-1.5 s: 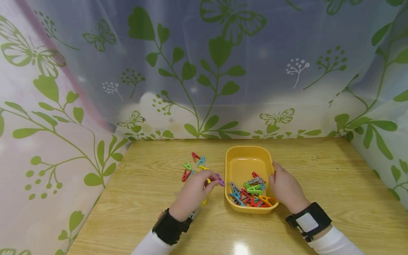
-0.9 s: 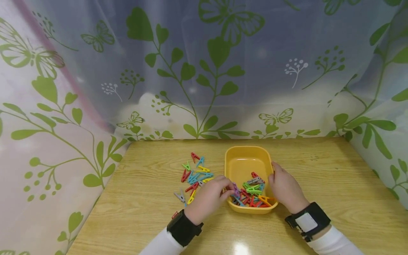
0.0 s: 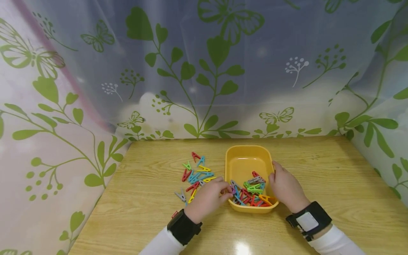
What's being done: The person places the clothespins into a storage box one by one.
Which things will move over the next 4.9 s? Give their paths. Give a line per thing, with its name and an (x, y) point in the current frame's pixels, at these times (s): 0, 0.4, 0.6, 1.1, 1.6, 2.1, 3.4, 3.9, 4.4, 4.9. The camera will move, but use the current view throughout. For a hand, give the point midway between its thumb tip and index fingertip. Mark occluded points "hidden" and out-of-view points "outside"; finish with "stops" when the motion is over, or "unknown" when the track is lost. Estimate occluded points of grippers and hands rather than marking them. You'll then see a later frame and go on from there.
gray clothespin: (194, 213) (194, 213) (194, 213) (194, 213) hidden hidden (235, 187) (243, 199) stops
left hand: (231, 192) (229, 191) (223, 186) (203, 187) (201, 207) (201, 208) (234, 186) (243, 195) (244, 198) (235, 193)

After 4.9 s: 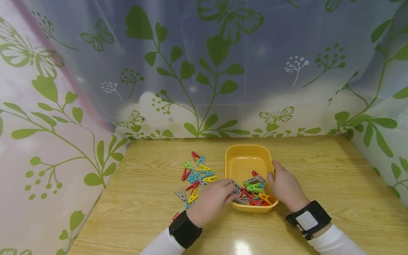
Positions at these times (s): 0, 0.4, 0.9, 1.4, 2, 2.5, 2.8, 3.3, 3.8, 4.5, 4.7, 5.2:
yellow clothespin: (193, 196) hidden hidden hidden hidden (226, 187) (241, 193) (245, 198) (245, 195) (239, 195) stops
left hand: (235, 193) (209, 183) (198, 192) (197, 194) (198, 185) (224, 186) (236, 190) (240, 194) (241, 194) (226, 185) (212, 179) (187, 182)

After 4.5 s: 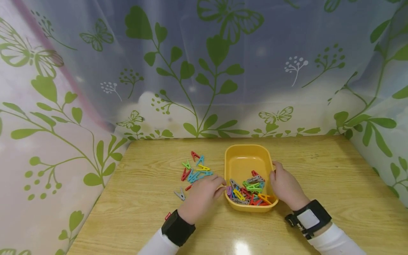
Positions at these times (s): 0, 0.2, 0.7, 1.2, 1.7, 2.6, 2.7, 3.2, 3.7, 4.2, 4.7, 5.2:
gray clothespin: (180, 195) (180, 195) (180, 195) (180, 195) (181, 193) (203, 170) (212, 172) (239, 184) (242, 188) (244, 191) stops
left hand: (225, 184) (211, 179) (186, 182) (177, 188) (178, 191) (201, 171) (209, 171) (233, 183) (237, 187) (234, 186) (210, 178) (193, 192)

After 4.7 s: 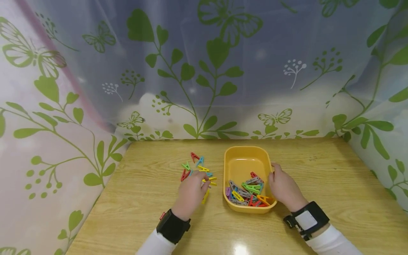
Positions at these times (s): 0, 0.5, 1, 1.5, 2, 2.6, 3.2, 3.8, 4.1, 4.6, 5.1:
blue clothespin: (187, 208) (187, 208) (187, 201) (187, 194) (187, 187) (218, 178) (247, 183) (238, 185) (236, 182) stops
left hand: (209, 179) (192, 192) (195, 202) (192, 201) (191, 189) (223, 178) (243, 189) (233, 181) (212, 175) (198, 185) (201, 190)

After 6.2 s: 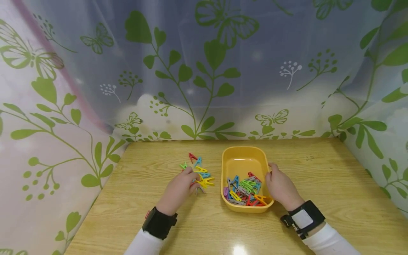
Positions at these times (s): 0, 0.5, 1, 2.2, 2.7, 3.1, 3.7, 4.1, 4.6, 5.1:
yellow clothespin: (201, 183) (225, 183) (236, 190) (240, 192) stops
red clothespin: (190, 188) (190, 188) (190, 188) (190, 188) (190, 188) (190, 188) (191, 188) (191, 187) (190, 177) (224, 171)
left hand: (201, 181) (223, 181) (233, 188) (225, 186) (196, 187) (190, 192) (190, 193) (189, 192) (190, 181) (218, 176)

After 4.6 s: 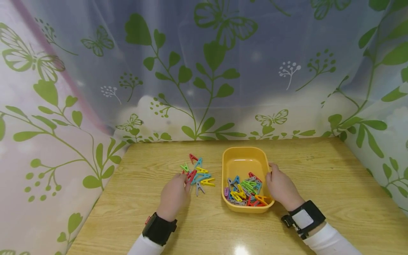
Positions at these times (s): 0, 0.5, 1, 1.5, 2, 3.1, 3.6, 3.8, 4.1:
red clothespin: (191, 177) (224, 172) (253, 190) (255, 197) stops
left hand: (190, 182) (218, 176) (243, 189) (247, 192) (239, 188) (195, 182) (195, 189) stops

